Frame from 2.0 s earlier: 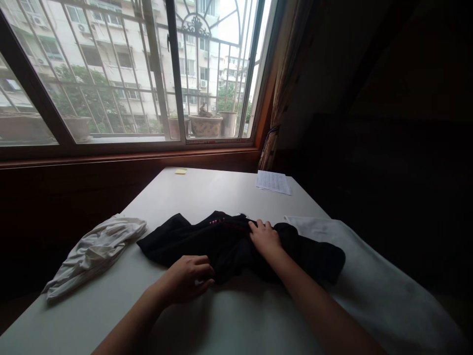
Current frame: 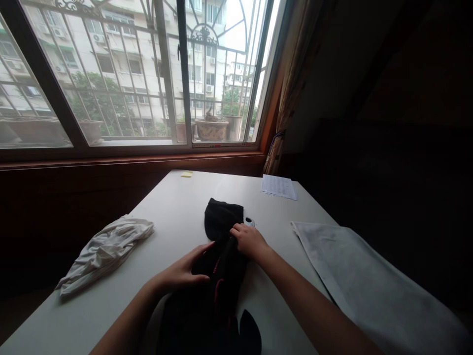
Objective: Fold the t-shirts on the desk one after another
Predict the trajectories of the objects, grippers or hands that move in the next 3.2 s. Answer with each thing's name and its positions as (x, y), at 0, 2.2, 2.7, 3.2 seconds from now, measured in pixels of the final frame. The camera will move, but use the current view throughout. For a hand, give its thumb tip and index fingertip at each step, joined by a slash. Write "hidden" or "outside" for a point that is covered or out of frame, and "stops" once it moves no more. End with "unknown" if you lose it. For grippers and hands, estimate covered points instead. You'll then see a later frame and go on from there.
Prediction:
black t-shirt with pink lettering: (216, 281) (228, 261) (222, 268) (230, 268)
left hand: (208, 281)/(215, 243) (154, 165)/(145, 147) unknown
right hand: (237, 240)/(233, 237) (313, 187)/(315, 175) (261, 327)/(254, 313) (278, 291)/(270, 287)

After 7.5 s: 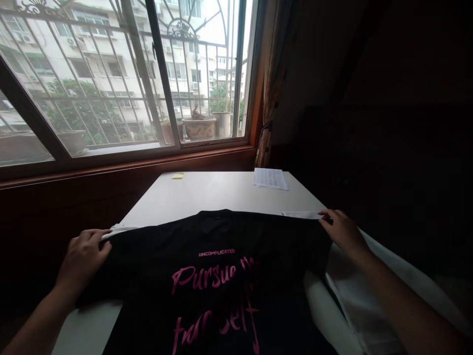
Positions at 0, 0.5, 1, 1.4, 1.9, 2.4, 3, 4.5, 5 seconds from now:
left hand: (110, 241)/(110, 234) (177, 226)/(177, 220) (178, 222)/(178, 215) (178, 220)/(178, 214) (188, 220)/(189, 218) (188, 214)/(188, 212) (200, 231)/(198, 217) (183, 230)/(182, 218) (182, 228)/(183, 217)
right hand: (321, 219)/(319, 215) (319, 200)/(320, 196) (325, 241)/(324, 224) (331, 239)/(330, 228) (261, 230)/(255, 223) (228, 228)/(226, 216) (228, 232)/(226, 218) (260, 225)/(259, 213) (260, 223)/(260, 213)

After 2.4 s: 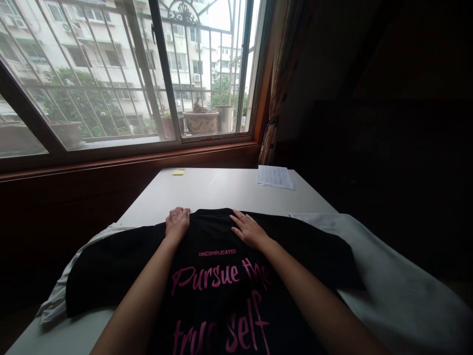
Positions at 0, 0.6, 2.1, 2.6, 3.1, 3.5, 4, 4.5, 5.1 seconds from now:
black t-shirt with pink lettering: (219, 291) (218, 293) (219, 295) (220, 298) (221, 301) (220, 299) (219, 293) stops
left hand: (189, 214)/(190, 211) (202, 232)/(200, 217) (183, 231)/(183, 218) (183, 229)/(184, 216) (210, 236)/(203, 221) (204, 231)/(196, 218) (195, 230)/(187, 219) unknown
right hand: (232, 229)/(229, 216) (232, 234)/(229, 218) (265, 226)/(264, 214) (265, 224)/(265, 214) (225, 237)/(230, 221) (238, 231)/(243, 216) (250, 229)/(253, 216) unknown

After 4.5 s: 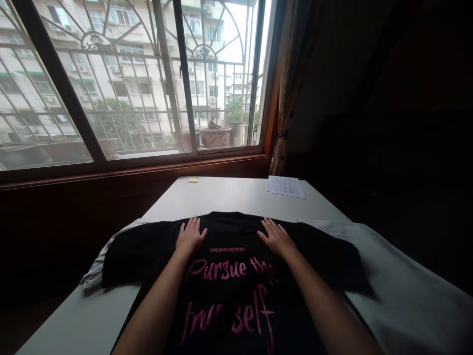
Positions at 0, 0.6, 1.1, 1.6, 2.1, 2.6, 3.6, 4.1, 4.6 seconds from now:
black t-shirt with pink lettering: (228, 291) (228, 291) (228, 291) (228, 290) (228, 288) (229, 283) (228, 279) (227, 284) (228, 288)

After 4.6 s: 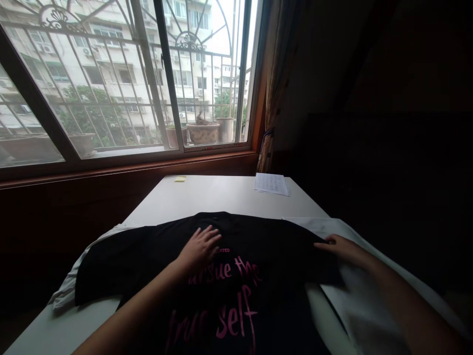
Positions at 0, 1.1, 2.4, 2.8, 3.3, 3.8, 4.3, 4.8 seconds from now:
black t-shirt with pink lettering: (214, 290) (213, 302) (210, 273) (210, 266) (209, 264) (209, 267) (210, 286) (209, 293)
left hand: (216, 251)/(222, 238) (172, 263)/(172, 249) (183, 217)/(177, 209) (184, 211)/(179, 204) (183, 209)/(180, 203) (188, 240)/(191, 227) (161, 315)/(172, 286) (109, 346)/(123, 310)
right hand: (313, 243)/(319, 243) (273, 254)/(267, 246) (248, 215)/(249, 208) (245, 209)/(246, 203) (244, 208)/(246, 201) (253, 240)/(255, 226) (269, 288)/(267, 262) (279, 302)/(275, 271)

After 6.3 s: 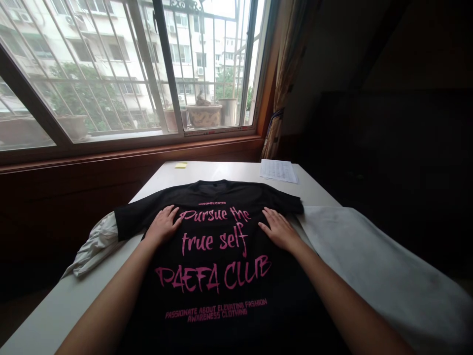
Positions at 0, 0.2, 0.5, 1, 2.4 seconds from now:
black t-shirt with pink lettering: (214, 262) (214, 255) (213, 250) (214, 250) (224, 260)
left hand: (182, 218)/(179, 208) (183, 212)/(180, 203) (185, 206)/(182, 198) (181, 227)/(182, 215) (188, 265)/(194, 261)
right hand: (260, 224)/(263, 210) (259, 219)/(261, 207) (258, 215)/(261, 204) (283, 237)/(277, 229) (306, 250)/(303, 253)

